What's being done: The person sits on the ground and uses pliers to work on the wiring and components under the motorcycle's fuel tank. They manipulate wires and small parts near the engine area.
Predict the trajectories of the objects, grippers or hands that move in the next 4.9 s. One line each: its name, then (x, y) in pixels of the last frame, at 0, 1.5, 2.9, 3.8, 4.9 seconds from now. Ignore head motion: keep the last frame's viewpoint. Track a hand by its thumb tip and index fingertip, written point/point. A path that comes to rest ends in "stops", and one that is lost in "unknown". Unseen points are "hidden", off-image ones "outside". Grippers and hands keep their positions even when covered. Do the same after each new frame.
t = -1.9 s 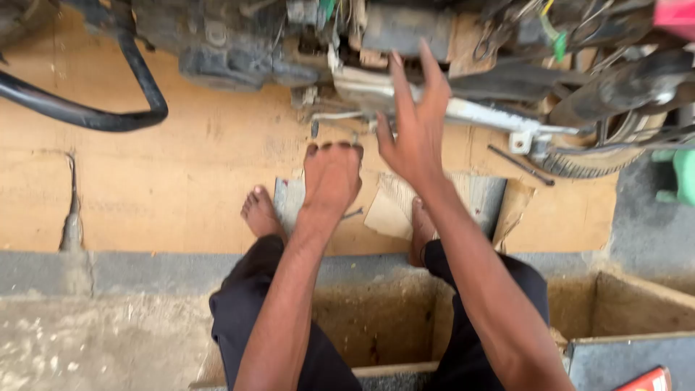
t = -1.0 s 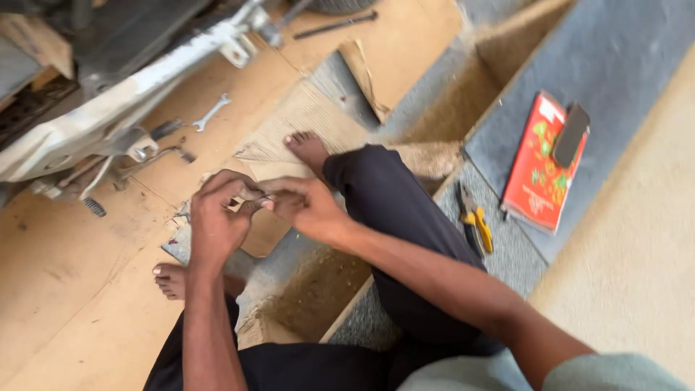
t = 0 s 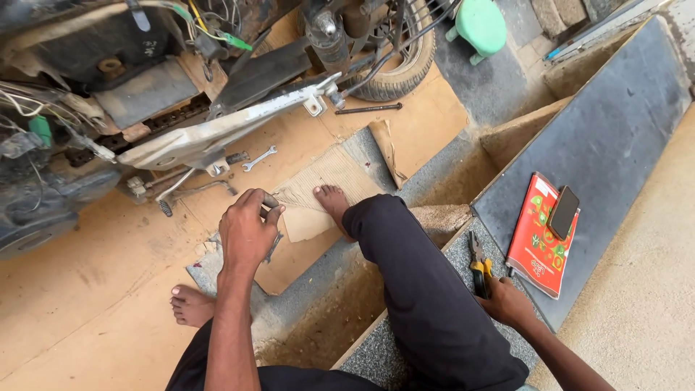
yellow and black pliers: (479, 264) (494, 237) (251, 165) (222, 183) (209, 177)
left hand: (282, 209)/(270, 209) (267, 210)/(263, 201) (265, 197)/(254, 195) (242, 211)/(231, 213) (192, 214)/(178, 201)
right hand: (472, 297)/(490, 283) (506, 258)/(505, 262) (251, 175)/(274, 189) (224, 186)/(250, 208) (223, 188)/(252, 204)

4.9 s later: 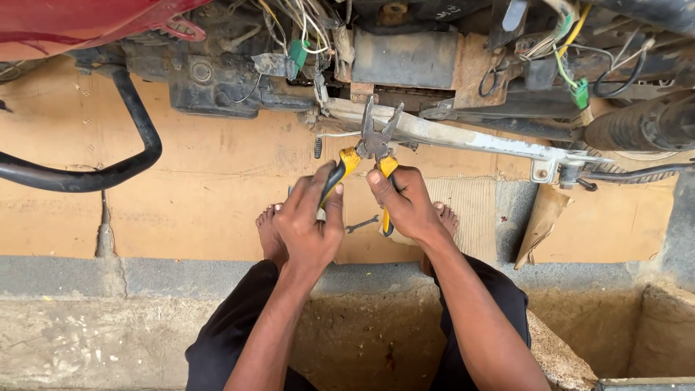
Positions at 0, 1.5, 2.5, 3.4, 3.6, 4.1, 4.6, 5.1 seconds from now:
yellow and black pliers: (369, 157) (360, 149) (359, 160) (359, 162) (359, 161) (366, 160) (368, 169) (368, 208)
left hand: (333, 185)/(329, 164) (354, 189)/(324, 164) (323, 186)/(316, 172) (330, 180)/(323, 183) (324, 178)/(319, 178) (333, 184)/(323, 188) (334, 190)/(328, 185) (333, 168)/(325, 153)
right hand: (374, 176)/(384, 201) (379, 161)/(388, 197) (366, 182)/(350, 171) (376, 170)/(316, 168) (383, 169)/(316, 170) (398, 168)/(355, 167) (385, 190)/(367, 182) (369, 242)/(353, 213)

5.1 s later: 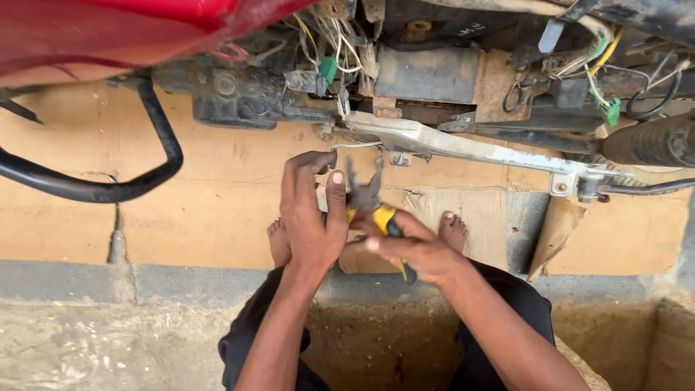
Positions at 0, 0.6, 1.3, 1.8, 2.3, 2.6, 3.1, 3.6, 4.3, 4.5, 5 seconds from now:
yellow and black pliers: (369, 213) (419, 215) (446, 207) (392, 231) (386, 220) (388, 215) (390, 219) (393, 220) (396, 207) (386, 185) (380, 180)
wire bundle with grey connector: (343, 100) (343, 100) (343, 100) (328, 106) (331, 117) (346, 135) (345, 140) (323, 130) (330, 145) (323, 151) (300, 173)
left hand: (337, 173)/(329, 159) (418, 181)/(411, 169) (471, 160)/(472, 144) (320, 120)/(310, 101) (342, 126)/(332, 106) (353, 147)/(350, 144) (363, 161)/(355, 149) (344, 142)/(312, 127) (326, 157)/(328, 163) (332, 155)/(321, 171) (311, 175)/(299, 196)
right hand: (371, 246)/(355, 218) (407, 236)/(410, 233) (432, 226)/(422, 208) (385, 252)/(380, 237) (379, 242)/(376, 223) (379, 237)/(376, 210) (378, 239)/(372, 213) (380, 239)/(380, 228) (389, 227)/(387, 187) (392, 201)/(384, 156) (382, 198)/(380, 158)

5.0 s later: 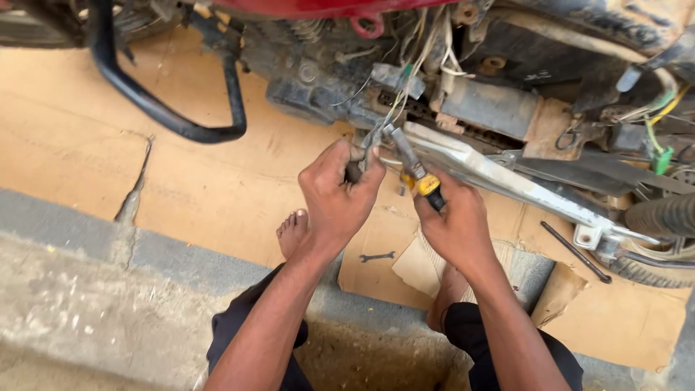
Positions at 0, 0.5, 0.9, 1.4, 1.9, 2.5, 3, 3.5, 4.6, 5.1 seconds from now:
yellow and black pliers: (421, 182) (418, 181) (433, 170) (466, 176) (453, 183) (448, 166) (441, 174) (395, 205) (498, 171) (460, 234)
wire bundle with grey connector: (371, 141) (375, 142) (390, 147) (390, 148) (394, 158) (408, 155) (381, 154) (370, 147) (415, 99) (422, 139)
left hand: (373, 151)/(357, 166) (380, 158)/(361, 176) (388, 163)/(375, 175) (397, 163)/(382, 176) (401, 171)/(391, 171) (416, 176)/(399, 183) (386, 193)/(370, 142) (326, 164)/(369, 161) (412, 119)/(406, 97) (411, 130)/(408, 143)
right hand: (420, 198)/(426, 163) (404, 193)/(417, 148) (414, 181)/(430, 143) (450, 191)/(465, 154) (437, 198)/(449, 154) (429, 178)/(443, 141) (430, 188)/(431, 148) (419, 213)/(394, 186) (477, 180)/(481, 163) (448, 242)/(449, 229)

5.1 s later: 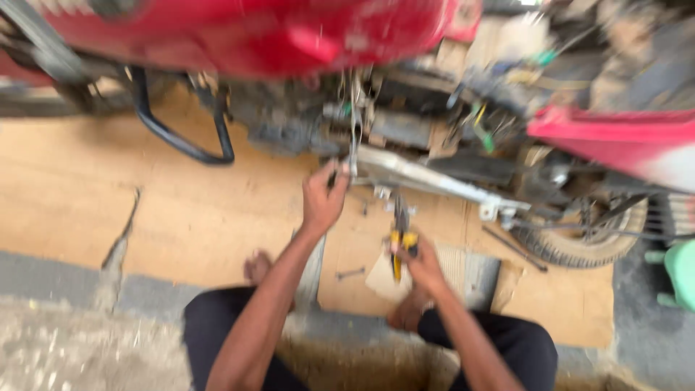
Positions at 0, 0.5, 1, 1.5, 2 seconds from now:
yellow and black pliers: (402, 239) (415, 294) (386, 194) (388, 158) (374, 153)
wire bundle with grey connector: (351, 165) (326, 142) (342, 148) (344, 150) (348, 147)
left hand: (345, 161)/(346, 171) (324, 144)/(328, 149) (344, 153)/(333, 155) (343, 164)/(329, 163) (353, 171)/(339, 168)
right hand: (393, 246)/(394, 237) (406, 300)/(404, 288) (375, 196)/(380, 184) (375, 170)/(386, 146) (365, 163)/(376, 140)

